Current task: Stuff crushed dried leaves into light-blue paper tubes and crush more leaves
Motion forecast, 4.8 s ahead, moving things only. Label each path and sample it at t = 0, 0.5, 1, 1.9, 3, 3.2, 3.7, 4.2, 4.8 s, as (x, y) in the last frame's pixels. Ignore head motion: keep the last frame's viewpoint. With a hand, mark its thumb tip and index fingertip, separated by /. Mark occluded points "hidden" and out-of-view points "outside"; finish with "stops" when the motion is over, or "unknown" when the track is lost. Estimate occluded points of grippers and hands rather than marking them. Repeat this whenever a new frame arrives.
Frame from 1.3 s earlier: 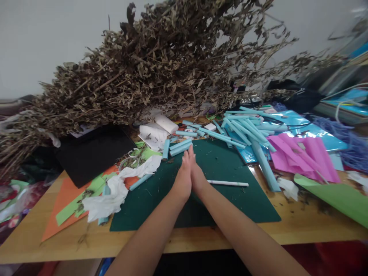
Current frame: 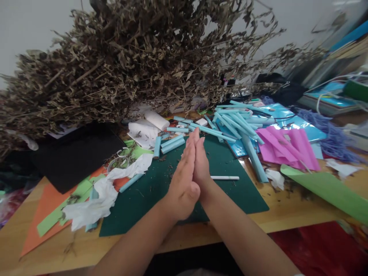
left hand: (190, 176)/(194, 140) (185, 164)/(187, 139) (162, 157)/(165, 151) (163, 163)/(164, 158) (172, 171)/(175, 170) (171, 170)/(175, 168) (169, 169)/(172, 168) (165, 162)/(170, 161) (169, 169)/(174, 164)
right hand: (200, 140)/(195, 132) (206, 142)/(200, 133) (187, 145)/(183, 137) (183, 162)/(182, 164) (181, 168)/(176, 165) (179, 170)/(176, 167) (182, 166)/(179, 166) (182, 166)/(182, 167) (183, 162)/(179, 162)

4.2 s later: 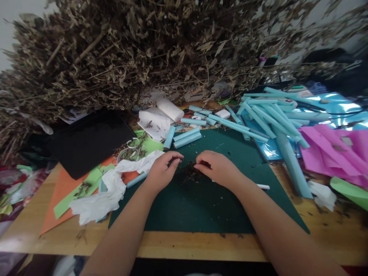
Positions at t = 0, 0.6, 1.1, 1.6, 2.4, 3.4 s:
left hand: (179, 160)/(184, 158) (182, 167)/(188, 161) (189, 172)/(193, 161) (200, 184)/(204, 171) (185, 176)/(190, 171) outside/(15, 181)
right hand: (197, 166)/(198, 166) (199, 161)/(195, 160) (220, 175)/(219, 168) (225, 180)/(225, 175) (220, 162)/(218, 162) (63, 48)/(70, 48)

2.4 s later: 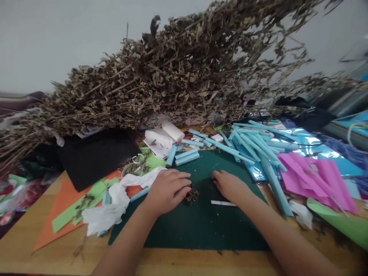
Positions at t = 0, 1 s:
left hand: (188, 189)/(192, 186) (34, 191)/(48, 186)
right hand: (217, 180)/(215, 181) (113, 93)/(115, 91)

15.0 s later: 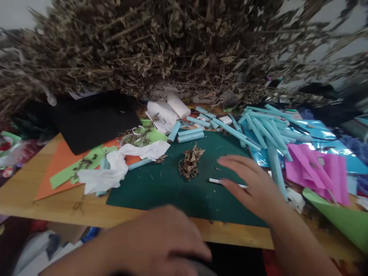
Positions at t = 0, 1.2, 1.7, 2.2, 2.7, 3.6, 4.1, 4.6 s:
clump of dried leaves: (193, 157) (219, 141) (221, 141) (220, 142) (207, 147) (203, 151) (214, 144) (223, 145)
left hand: (199, 254)/(209, 245) (200, 178)/(198, 157) (196, 177)/(195, 175) (185, 171)/(186, 165) (200, 149)/(199, 145) (198, 149)/(199, 149) (194, 150)/(192, 150) (198, 151)/(196, 155)
right hand: (225, 180)/(217, 163) (216, 142)/(216, 135) (219, 143)/(218, 136) (219, 143)/(217, 136) (209, 152)/(206, 142) (206, 155)/(201, 146) (208, 152)/(209, 138) (201, 155)/(198, 158)

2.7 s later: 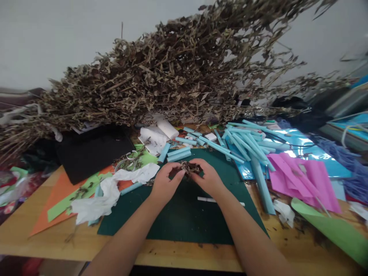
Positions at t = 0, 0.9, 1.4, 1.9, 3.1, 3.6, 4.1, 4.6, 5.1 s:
crushed dried leaf bits: hidden hidden hidden hidden (184, 178) (185, 178) (187, 178) (193, 189) (190, 190)
clump of dried leaves: (189, 168) (187, 171) (196, 164) (205, 164) stops
left hand: (182, 170)/(182, 167) (181, 170)/(183, 170) (178, 171)/(177, 171) (180, 173)/(180, 176) (179, 180)/(183, 171) (181, 175)/(183, 175) (180, 180)/(187, 176) (186, 189)/(190, 190) (170, 175)/(173, 176)
right hand: (191, 172)/(188, 163) (191, 174)/(186, 167) (190, 172)/(190, 159) (183, 176)/(183, 179) (193, 179)/(190, 179) (189, 181)/(187, 175) (193, 180)/(191, 179) (198, 193)/(197, 191) (207, 169)/(206, 165)

